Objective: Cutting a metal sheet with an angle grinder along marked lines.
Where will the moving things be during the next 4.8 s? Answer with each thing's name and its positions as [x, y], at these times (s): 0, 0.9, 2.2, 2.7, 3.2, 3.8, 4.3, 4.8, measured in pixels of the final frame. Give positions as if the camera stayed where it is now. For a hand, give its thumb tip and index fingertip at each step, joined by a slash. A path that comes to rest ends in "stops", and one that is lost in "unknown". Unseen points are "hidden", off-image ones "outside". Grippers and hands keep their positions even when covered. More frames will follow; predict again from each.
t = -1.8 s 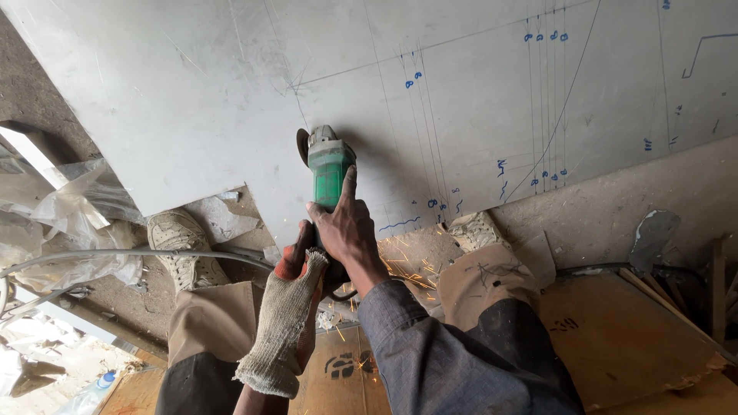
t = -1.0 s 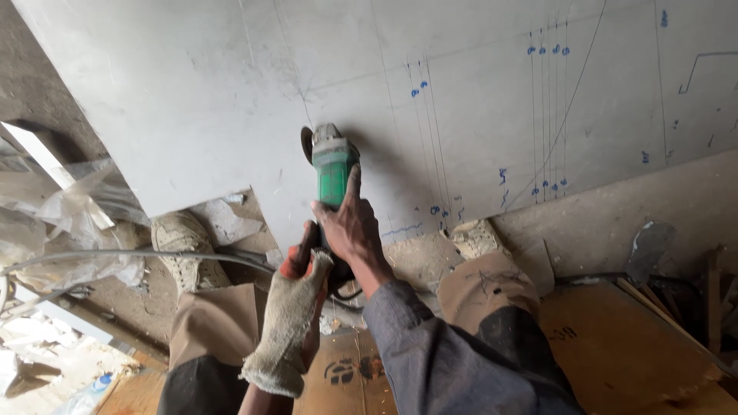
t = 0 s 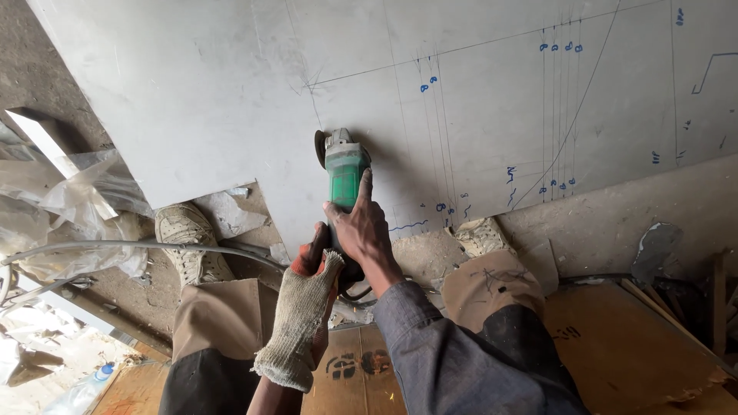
green angle grinder: [345, 191] [340, 187] [341, 179] [342, 175] [342, 172] [341, 169] [340, 166] [339, 163]
left hand: [336, 254]/[340, 254] [331, 248]/[338, 251] [334, 247]/[338, 229] [335, 246]/[332, 222] stops
right hand: [327, 205]/[372, 170] [323, 198]/[369, 164] [323, 189]/[367, 155] [324, 186]/[367, 152] [324, 184]/[367, 151] [323, 180]/[367, 146] [321, 178]/[366, 143] [320, 174]/[365, 138]

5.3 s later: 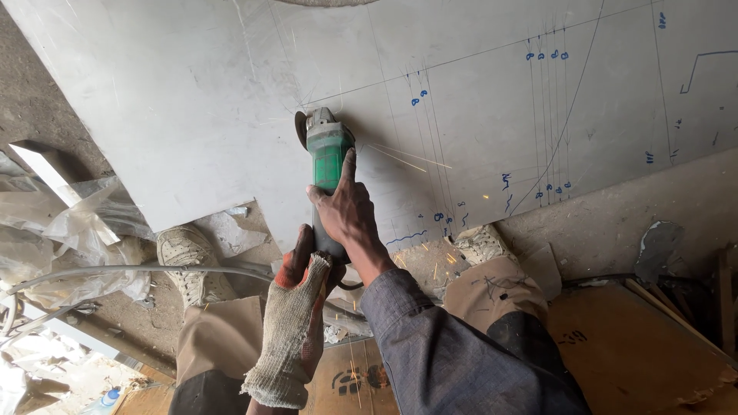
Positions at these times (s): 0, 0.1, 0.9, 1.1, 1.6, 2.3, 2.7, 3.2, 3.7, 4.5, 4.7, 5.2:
green angle grinder: [327, 174] [329, 173] [328, 170] [326, 168] [326, 166] [327, 162] [328, 171] [351, 198] [482, 244] [423, 283] [418, 260] [464, 273]
left hand: [323, 259]/[319, 230] [323, 258]/[318, 231] [324, 257]/[318, 228] [324, 256]/[317, 230] [322, 256]/[315, 227] [327, 256]/[316, 227] [315, 257]/[309, 238] [353, 279]/[357, 243] [516, 292]/[532, 336] [456, 353]/[451, 352] [439, 312]/[439, 310] [395, 288]/[381, 279]
right hand: [312, 187]/[355, 150] [312, 186]/[354, 150] [311, 181]/[354, 146] [312, 178]/[353, 143] [310, 178]/[353, 142] [311, 173]/[352, 136] [311, 183]/[354, 146] [332, 208]/[367, 171] [442, 251]/[466, 230] [391, 285]/[427, 247] [386, 268]/[421, 228] [459, 276]/[461, 252]

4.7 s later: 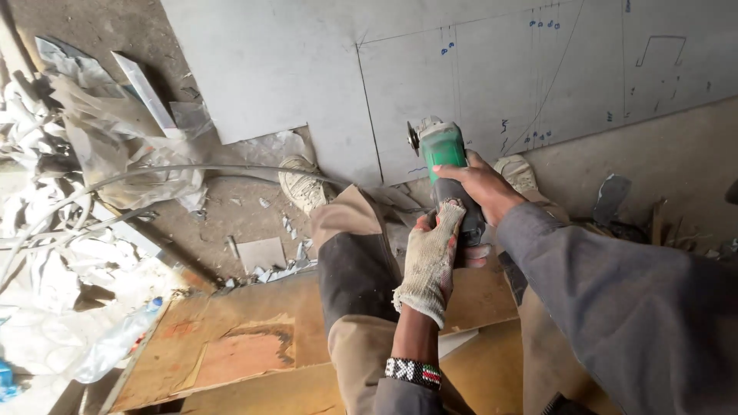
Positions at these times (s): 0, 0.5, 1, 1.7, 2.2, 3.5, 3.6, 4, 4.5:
green angle grinder: [447, 169] [471, 199] [498, 208] [466, 213] [468, 213] [470, 214] [471, 215] [471, 214] [459, 216]
left hand: [466, 199]/[458, 210] [412, 208]/[396, 204] [379, 190]/[380, 191] [468, 237]/[459, 227] [480, 226]/[452, 225] [479, 228]/[458, 225] [479, 227]/[458, 223] [478, 227]/[460, 224] [453, 244]/[444, 220]
right hand: [422, 172]/[446, 153] [468, 198]/[469, 185] [497, 207]/[487, 191] [465, 213]/[462, 200] [469, 212]/[473, 201] [464, 216]/[478, 204] [464, 217]/[478, 204] [465, 216]/[477, 205] [455, 218]/[467, 206]

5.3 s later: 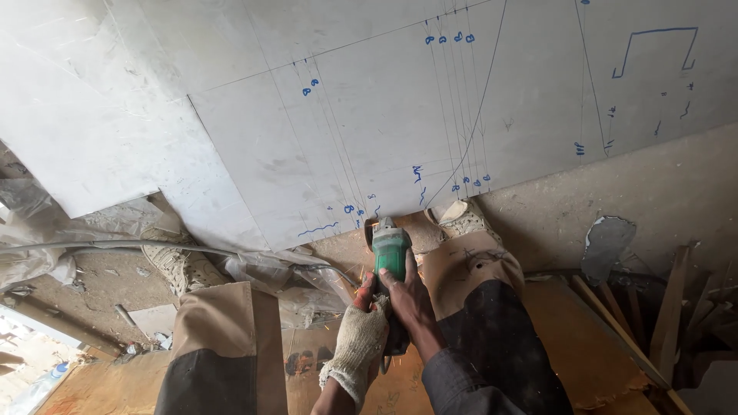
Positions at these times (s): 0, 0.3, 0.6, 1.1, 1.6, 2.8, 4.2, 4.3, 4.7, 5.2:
green angle grinder: [391, 270] [389, 271] [389, 267] [390, 267] [390, 262] [389, 261] [385, 255] stops
left hand: [376, 312]/[374, 277] [379, 312]/[375, 279] [375, 310]/[373, 276] [379, 308]/[375, 273] [380, 301]/[377, 269] [375, 303]/[375, 272] [374, 294]/[372, 263] [375, 296]/[372, 262] [379, 288]/[372, 261] [372, 294]/[371, 262]
right hand: [385, 273]/[410, 251] [386, 273]/[408, 251] [384, 270]/[409, 248] [385, 271]/[408, 250] [384, 266]/[407, 244] [382, 266]/[405, 243] [380, 261]/[403, 237] stops

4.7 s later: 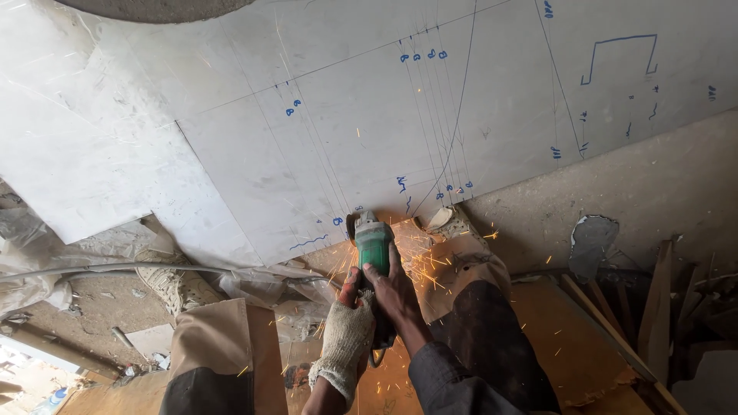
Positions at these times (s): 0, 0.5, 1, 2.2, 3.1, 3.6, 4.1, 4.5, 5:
left hand: [368, 297]/[361, 271] [361, 304]/[360, 272] [365, 298]/[361, 270] [366, 298]/[361, 267] [365, 291]/[363, 263] [363, 292]/[362, 260] [367, 286]/[361, 258] [361, 290]/[362, 260] [366, 281]/[364, 257]
right hand: [369, 266]/[391, 244] [368, 266]/[392, 243] [368, 264]/[392, 241] [369, 261]/[391, 240] [370, 257]/[393, 236] [369, 254]/[391, 231] stops

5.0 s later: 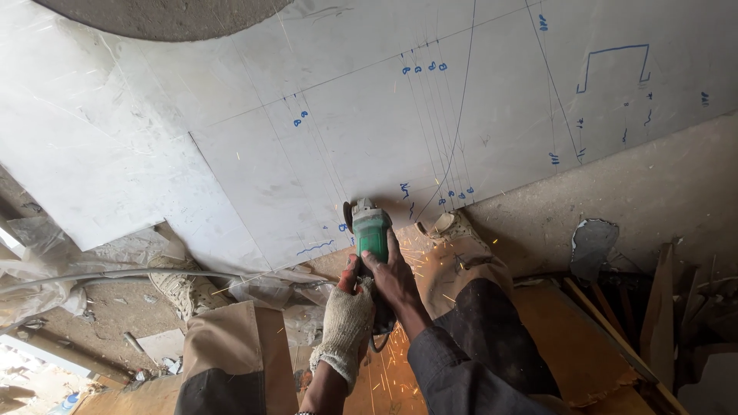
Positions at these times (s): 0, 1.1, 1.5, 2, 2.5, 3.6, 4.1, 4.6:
green angle grinder: [372, 250] [373, 248] [371, 246] [373, 244] [372, 242] [371, 237] [369, 233] [368, 231]
left hand: [367, 282]/[365, 258] [361, 291]/[356, 261] [361, 297]/[353, 263] [368, 286]/[361, 256] [368, 285]/[357, 249] [364, 280]/[359, 246] stops
right hand: [367, 254]/[390, 231] [367, 251]/[391, 228] [365, 251]/[389, 225] [368, 251]/[392, 225] [366, 247]/[391, 222] [365, 243]/[390, 218] [361, 240]/[388, 213] [361, 239]/[387, 210]

